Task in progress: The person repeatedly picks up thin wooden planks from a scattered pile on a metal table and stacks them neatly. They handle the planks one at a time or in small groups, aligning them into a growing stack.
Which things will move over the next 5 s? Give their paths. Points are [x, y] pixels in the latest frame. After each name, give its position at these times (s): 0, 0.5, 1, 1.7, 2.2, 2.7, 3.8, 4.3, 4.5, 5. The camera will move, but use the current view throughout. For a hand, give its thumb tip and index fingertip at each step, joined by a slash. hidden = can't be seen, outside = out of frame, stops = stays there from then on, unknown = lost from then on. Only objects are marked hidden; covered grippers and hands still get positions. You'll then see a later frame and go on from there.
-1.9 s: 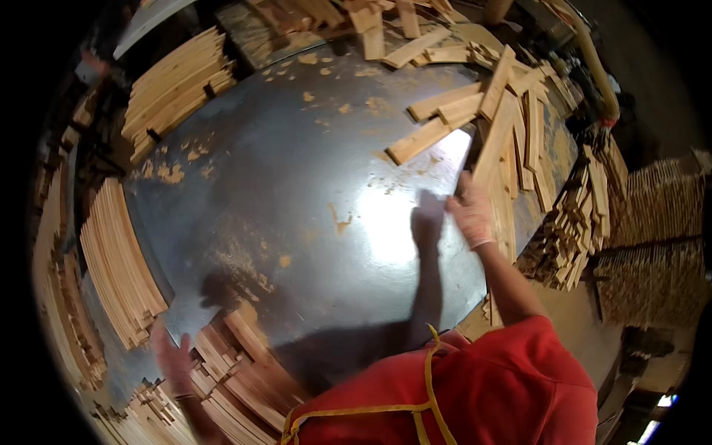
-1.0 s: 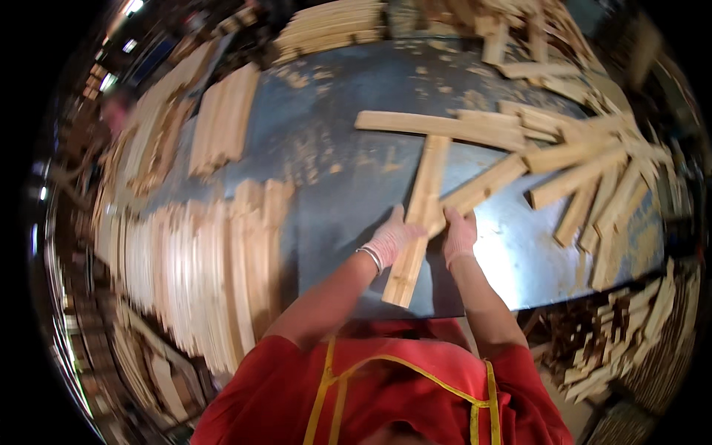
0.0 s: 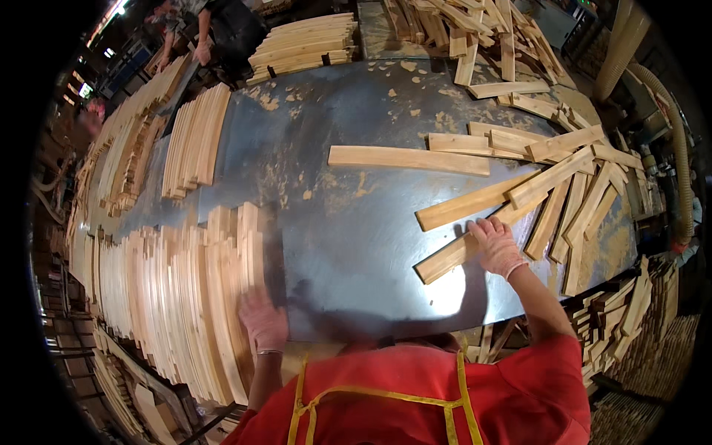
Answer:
long pale wooden plank: [408, 159] [408, 159] [408, 159] [408, 159] [392, 151] [386, 199] [391, 252] [361, 259] [327, 276] [327, 276]
pale wooden plank: [469, 245] [406, 277] [329, 307] [264, 306] [267, 316] hidden hidden hidden hidden hidden
yellowish wooden plank: [476, 201] [468, 202] [419, 216] [279, 301] [282, 311] [282, 311] hidden hidden hidden hidden
thin wooden plank: hidden hidden hidden hidden hidden hidden [520, 221] [436, 233] [366, 248] [290, 284]
knotty wooden plank: hidden hidden hidden hidden hidden hidden hidden hidden [550, 169] [498, 170]
left hand: [280, 309]/[258, 284] [396, 306]/[393, 275] [342, 353]/[336, 330] [291, 334]/[271, 315] [233, 347]/[209, 333] [247, 341]/[223, 326] [411, 281]/[378, 253] [406, 301]/[383, 269] [367, 304]/[352, 282] [305, 319]/[287, 297]
right hand: [481, 247]/[474, 225] [515, 212]/[502, 187] [424, 224]/[425, 193] [347, 213]/[349, 201] [408, 174]/[398, 148] [385, 214]/[402, 203] [527, 166]/[548, 156] [433, 202]/[449, 189] [366, 236]/[385, 211] [488, 186]/[488, 161]

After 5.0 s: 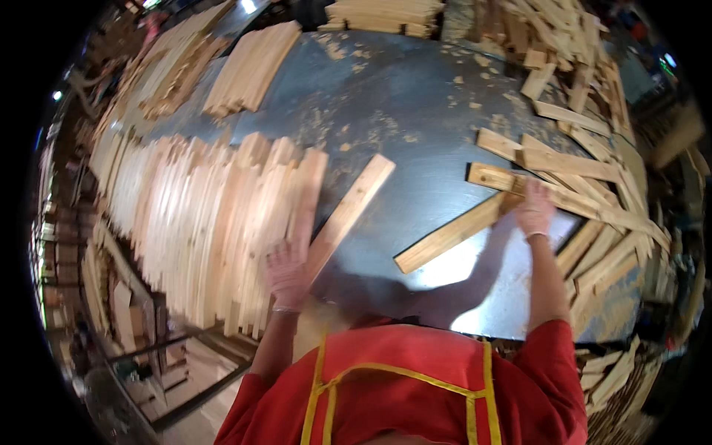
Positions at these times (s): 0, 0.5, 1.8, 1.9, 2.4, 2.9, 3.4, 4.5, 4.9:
long pale wooden plank: [336, 228] [330, 220] [340, 226] [338, 224] [277, 246] hidden hidden hidden hidden
thin wooden plank: [300, 228] [344, 225] [284, 248] [284, 248] hidden hidden hidden hidden hidden
tan wooden plank: [458, 230] [458, 230] [458, 230] [458, 230] [458, 230] [458, 230] [458, 230] [425, 241] [457, 263]
knotty wooden plank: [536, 190] [502, 178] [408, 217] [408, 217] [417, 232] [357, 245] [288, 249] [403, 298] [403, 298]
pale wooden plank: hidden hidden [491, 246] [491, 246] [491, 246] [491, 246] [490, 233] [609, 354] hidden
left hand: [303, 266]/[293, 239] [334, 268]/[313, 231] [349, 266]/[326, 238] [343, 264]/[327, 237] [294, 275]/[282, 251] [315, 268]/[314, 252] [296, 274]/[276, 249] [388, 281]/[388, 244] [425, 294]/[427, 278]
right hand: [522, 203]/[530, 179] [508, 190]/[512, 164] [401, 208]/[431, 174] [390, 239]/[408, 198] [426, 249]/[421, 219] [447, 235]/[447, 202] [485, 230]/[508, 214] [551, 381]/[573, 377] [591, 308]/[609, 304]

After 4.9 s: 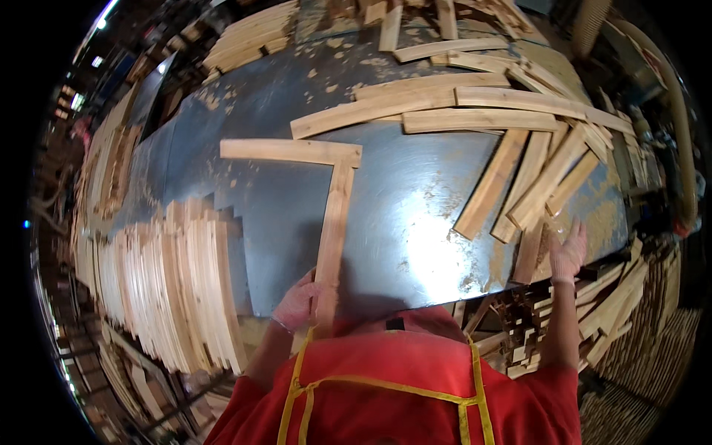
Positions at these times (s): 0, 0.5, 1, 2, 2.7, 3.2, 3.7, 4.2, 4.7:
tan wooden plank: [332, 247] [245, 285] [213, 291] [213, 291] hidden hidden hidden hidden hidden
brownish wooden plank: [532, 245] [509, 197] [289, 240] [241, 284] [237, 279] hidden hidden hidden hidden
thin wooden plank: hidden hidden [415, 143] [424, 135] [243, 268] [239, 283] [239, 283] [239, 283] hidden
pale wooden plank: hidden hidden hidden hidden [399, 172] [351, 224] [339, 237] [249, 274] [235, 282]
thin wooden plank: hidden hidden hidden hidden [511, 163] [511, 163] [450, 167] [263, 266] [255, 287]
yellowish wooden plank: hidden hidden hidden hidden [433, 206] [433, 206] [433, 206] [433, 206] [408, 251]
left hand: [323, 285]/[333, 269] [266, 319]/[249, 297] [301, 282]/[283, 262] [244, 324]/[231, 310] [255, 314]/[243, 297] [333, 275]/[310, 238] [333, 282]/[322, 259] [284, 312]/[257, 291] [315, 292]/[290, 258]
right hand: [556, 232]/[579, 219] [506, 209]/[505, 194] [310, 319]/[311, 299] [434, 150]/[424, 118] [333, 207]/[336, 176] [392, 193]/[394, 179] [447, 170]/[457, 157] [262, 277]/[276, 261] [430, 260]/[415, 237]

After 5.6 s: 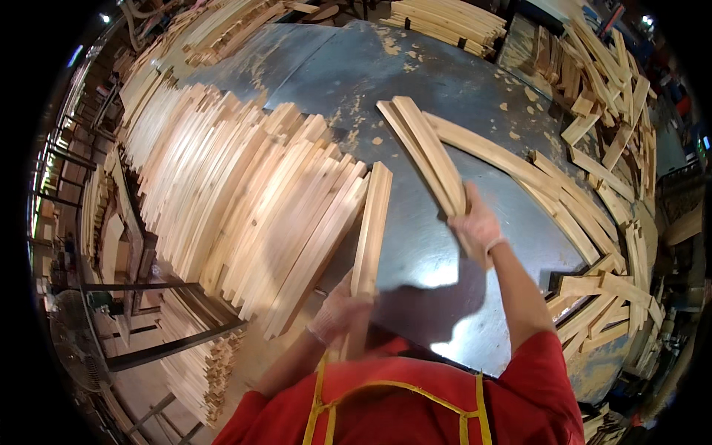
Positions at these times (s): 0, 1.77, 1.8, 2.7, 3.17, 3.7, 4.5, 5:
yellowish wooden plank: [367, 254] [372, 238] [372, 238] hidden hidden hidden hidden hidden
long pale wooden plank: [445, 172] [486, 251] [477, 251] [353, 253] hidden hidden hidden hidden
wide wooden planks: hidden [575, 285] [568, 288] [374, 257] [359, 276] [359, 276] hidden hidden
orange-tinted wooden plank: hidden hidden hidden [557, 304] [516, 301] [453, 278] [358, 267] [358, 267]
pale wooden plank: hidden hidden hidden [605, 273] [576, 276] [491, 283] [376, 284] [376, 284]
pale wooden plank: hidden hidden hidden hidden [634, 289] [634, 289] [542, 288] [504, 314]
wide pale wooden plank: hidden [595, 241] [595, 241] [595, 241] [595, 241] [595, 241] [595, 241] [584, 231]
left hand: [373, 303]/[369, 269] [430, 256]/[441, 234] [423, 264]/[433, 239] [368, 293]/[364, 259] [463, 331]/[477, 295] [412, 349]/[405, 325] [427, 342]/[434, 306] [439, 351]/[436, 314]
right hand: [449, 222]/[465, 184] [586, 278]/[584, 274] [578, 282]/[577, 277] [540, 304]/[544, 287] [568, 286]/[573, 260] [482, 272]/[482, 266] [523, 296]/[523, 284] [581, 256]/[591, 228]

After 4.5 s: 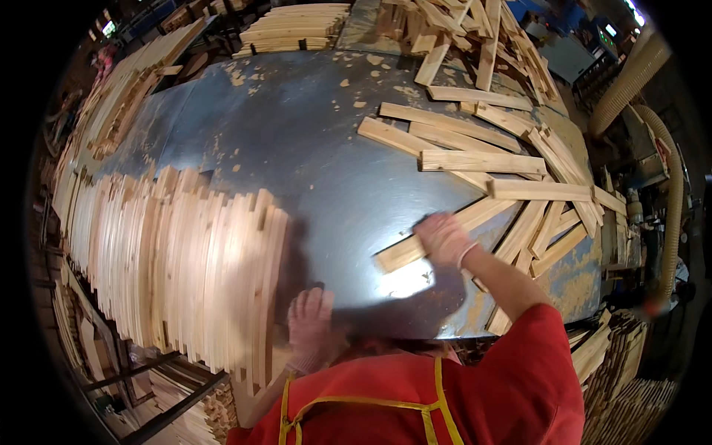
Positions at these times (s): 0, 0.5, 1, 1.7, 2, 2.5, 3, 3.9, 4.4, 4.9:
pale wooden plank: [447, 233] [400, 275] [305, 285] [269, 300] hidden hidden hidden hidden hidden hidden
wide pale wooden plank: [484, 162] [469, 157] [410, 211] [353, 265] [330, 271] [284, 295] hidden hidden hidden hidden
pale wooden plank: [540, 191] [540, 191] [540, 191] [540, 191] [442, 191] [399, 281] [308, 290] [286, 294] hidden hidden
pale wooden plank: hidden hidden hidden [509, 209] [509, 209] [509, 209] [509, 213] [397, 273] [296, 294] [279, 286]
knotty wooden plank: hidden hidden hidden hidden hidden [516, 187] [516, 187] [496, 198] [432, 266] [589, 305]
left hand: [344, 329]/[328, 292] [363, 334]/[347, 300] [295, 345]/[284, 328] [354, 243]/[360, 236] [329, 304]/[318, 297] [375, 320]/[361, 304] [300, 341]/[287, 322] [366, 337]/[365, 315] [292, 344]/[273, 326] [350, 290]/[339, 256]
right hand: [431, 249]/[428, 237] [481, 184]/[483, 151] [408, 223]/[409, 207] [354, 287]/[345, 272] [454, 201]/[452, 172] [411, 268]/[395, 265] [481, 232]/[476, 203] [490, 214]/[484, 180] [429, 298]/[447, 263] [568, 320]/[579, 316]

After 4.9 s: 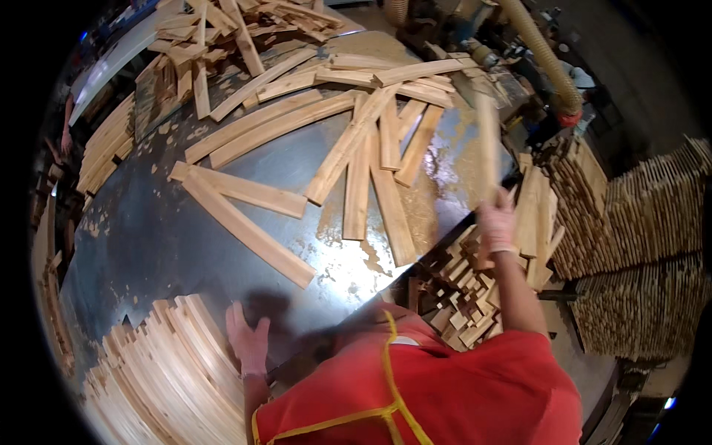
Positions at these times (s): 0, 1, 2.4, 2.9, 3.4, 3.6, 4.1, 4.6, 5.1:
tan wooden plank: [247, 228] [236, 310] hidden hidden hidden hidden hidden hidden hidden
long pale wooden plank: [350, 142] [266, 178] hidden hidden hidden hidden hidden hidden hidden
bundle of wooden planks: hidden hidden [240, 316] [98, 249] [234, 337] [231, 341] [215, 335] [221, 353] [241, 352]
pale wooden plank: hidden hidden [221, 272] [221, 272] [221, 272] [221, 272] [240, 236] [272, 150] [241, 335]
left hand: [268, 320]/[239, 300] [275, 351]/[248, 338] [226, 331]/[217, 341] [136, 329]/[92, 322] [230, 379]/[219, 366] [231, 384]/[217, 373] [266, 361]/[230, 351] [261, 354]/[232, 348] [261, 409]/[271, 397]
right hand: [482, 199]/[492, 188] [295, 187]/[284, 166] [235, 288]/[236, 269] [161, 229]/[157, 191] [267, 317]/[239, 291] [241, 317]/[234, 296] [260, 248]/[232, 227] [252, 150]/[262, 153] [246, 326]/[247, 302]

